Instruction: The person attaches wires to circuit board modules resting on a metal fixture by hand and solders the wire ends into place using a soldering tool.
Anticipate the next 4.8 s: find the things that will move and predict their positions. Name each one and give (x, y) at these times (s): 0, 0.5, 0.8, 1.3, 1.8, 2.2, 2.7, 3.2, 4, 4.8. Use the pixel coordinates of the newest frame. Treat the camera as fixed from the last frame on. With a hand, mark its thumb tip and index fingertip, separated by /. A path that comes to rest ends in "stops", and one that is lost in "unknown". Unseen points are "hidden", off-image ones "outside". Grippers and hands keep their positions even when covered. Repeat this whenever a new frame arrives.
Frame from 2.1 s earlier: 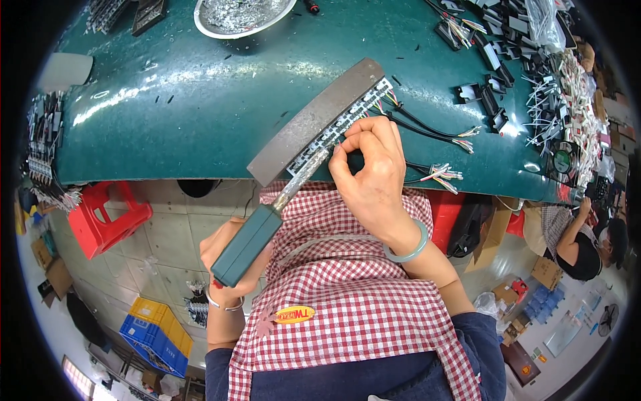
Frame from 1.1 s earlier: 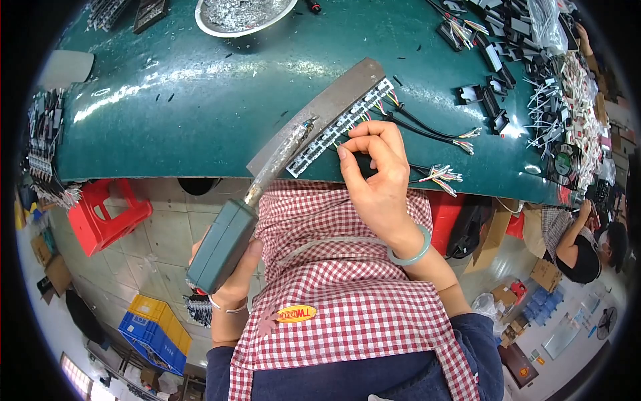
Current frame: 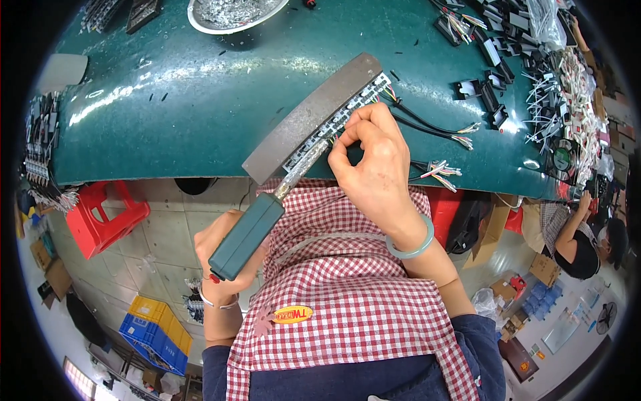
soldering gun with dark green handle: (258, 217) (229, 233) (239, 224) (253, 220) (253, 221) (256, 223) (261, 218) (262, 216) (149, 140) (184, 199)
left hand: (262, 241)/(254, 227) (248, 247)/(236, 230) (255, 242)/(242, 222) (263, 240)/(253, 222) (261, 240)/(255, 223) (261, 240)/(256, 224) (264, 239)/(259, 223) (265, 238)/(254, 225) (184, 161)/(161, 136) (211, 217)/(183, 193)
right hand: (346, 143)/(350, 143) (344, 143)/(350, 143) (343, 148)/(350, 148) (347, 143)/(352, 142) (345, 146)/(351, 141) (344, 148)/(351, 144) (346, 144)/(352, 142) (346, 145)/(350, 143) (357, 115)/(363, 118) (378, 11)/outside

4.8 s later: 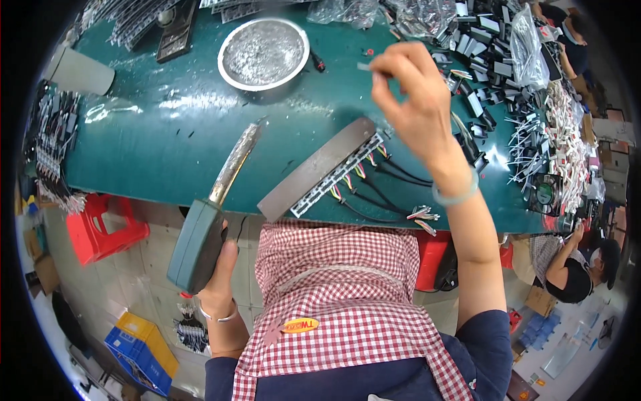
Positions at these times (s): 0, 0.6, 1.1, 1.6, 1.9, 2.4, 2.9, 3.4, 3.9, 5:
soldering gun with dark green handle: (202, 225) (249, 265) (261, 265) (264, 261) (271, 258) (261, 264) (261, 266) (267, 265) stops
short black cable with colored wire ends: (383, 88) (347, 219) (354, 209) stops
left hand: (225, 243)/(203, 219) (267, 283)/(255, 271) (272, 285)/(262, 270) (272, 281)/(263, 268) (274, 280)/(266, 267) (271, 285)/(262, 273) (271, 286)/(262, 273) stops
right hand: (379, 79)/(378, 68) (341, 201)/(338, 199) (336, 207)/(332, 200) (337, 207)/(335, 198) (337, 208)/(334, 199) (337, 210)/(334, 199) (337, 210)/(333, 201) (335, 213)/(331, 202) (335, 216)/(331, 203) (338, 209)/(332, 202)

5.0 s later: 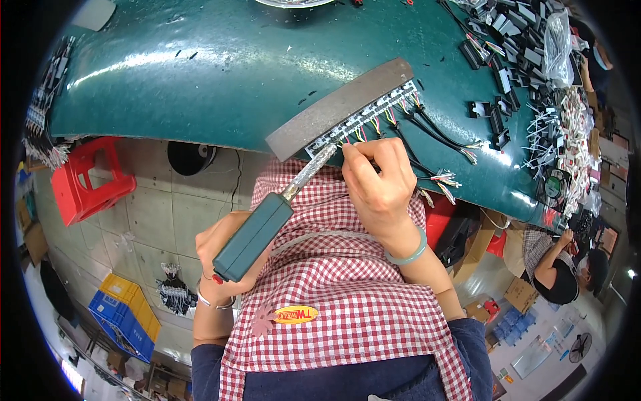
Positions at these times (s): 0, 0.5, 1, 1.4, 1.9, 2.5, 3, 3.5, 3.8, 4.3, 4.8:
soldering gun with dark green handle: (267, 216) (251, 225) (212, 185) (253, 221) (261, 221) (259, 224) (250, 227) (259, 222) (229, 234) (176, 65) (243, 216)
left hand: (268, 240)/(260, 223) (263, 244)/(254, 232) (230, 212)/(212, 189) (259, 246)/(250, 228) (263, 243)/(254, 232) (259, 245)/(250, 233) (257, 247)/(249, 233) (256, 249)/(250, 235) (244, 255)/(232, 242) (214, 121)/(185, 95) (251, 244)/(240, 224)

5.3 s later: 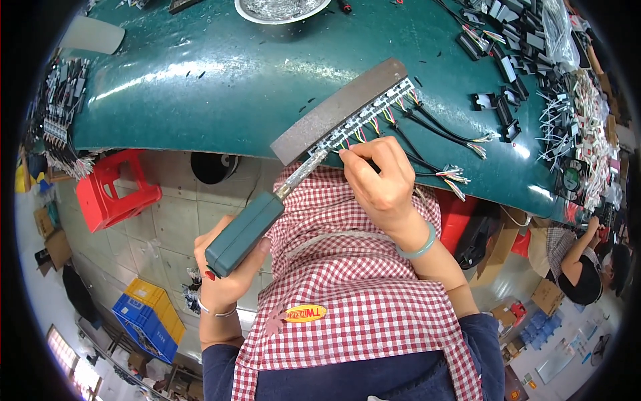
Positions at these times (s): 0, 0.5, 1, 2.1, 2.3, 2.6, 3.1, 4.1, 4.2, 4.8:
soldering gun with dark green handle: (258, 216) (261, 212) (253, 219) (249, 206) (245, 212) (259, 211) (255, 220) (221, 212) (198, 182) (229, 27)
left hand: (265, 242)/(257, 227) (266, 242)/(258, 227) (261, 249)/(253, 235) (263, 236)/(256, 219) (261, 242)/(252, 220) (268, 238)/(260, 224) (266, 247)/(257, 233) (244, 238)/(230, 216) (229, 206)/(212, 182) (224, 61)/(213, 45)
right hand: (350, 164)/(348, 155) (351, 162)/(349, 155) (352, 160)/(350, 153) (353, 153)/(358, 149) stops

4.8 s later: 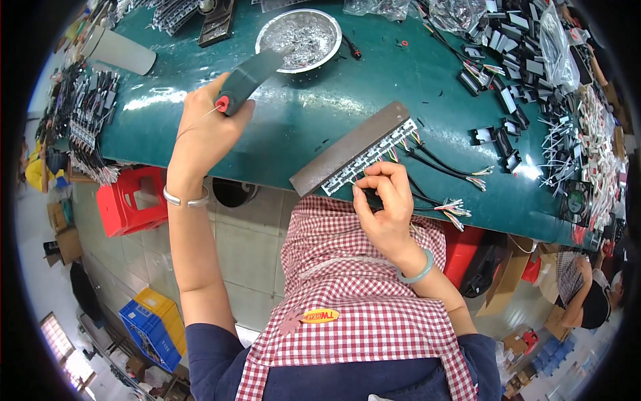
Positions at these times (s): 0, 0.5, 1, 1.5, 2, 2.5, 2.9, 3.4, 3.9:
soldering gun with dark green handle: (254, 72) (203, 97) (259, 249) (283, 249) (285, 246) (284, 247) (283, 250) (282, 256) (292, 254)
left hand: (250, 103)/(240, 87) (214, 133)/(202, 110) (274, 270)/(266, 257) (291, 270)/(284, 257) (293, 267)/(286, 255) (293, 269)/(286, 256) (293, 271)/(285, 260) (292, 275)/(284, 263) (296, 270)/(290, 262)

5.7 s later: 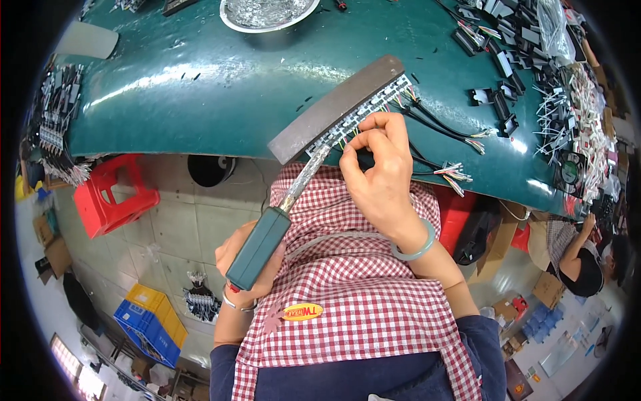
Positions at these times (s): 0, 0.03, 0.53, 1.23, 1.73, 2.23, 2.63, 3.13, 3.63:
soldering gun with dark green handle: (268, 230) (269, 229) (274, 221) (257, 227) (186, 74) (190, 140) (181, 157) (205, 195) (252, 233)
short black cable with colored wire ends: (365, 159) (365, 159) (364, 155) (362, 156) (363, 155) (369, 173) (369, 173) hidden hidden
short black cable with colored wire ends: hidden hidden hidden hidden hidden outside (553, 17) (381, 182) (363, 172)
left hand: (279, 245)/(271, 229) (278, 245)/(272, 229) (279, 240)/(273, 227) (274, 244)/(264, 230) (200, 108)/(190, 98) (218, 160)/(200, 139) (210, 173)/(187, 151) (235, 216)/(215, 189) (269, 253)/(257, 241)
right hand: (352, 149)/(358, 148) (352, 149)/(358, 148) (353, 150)/(358, 147) (353, 150)/(358, 147) (354, 147)/(360, 149) outside unknown

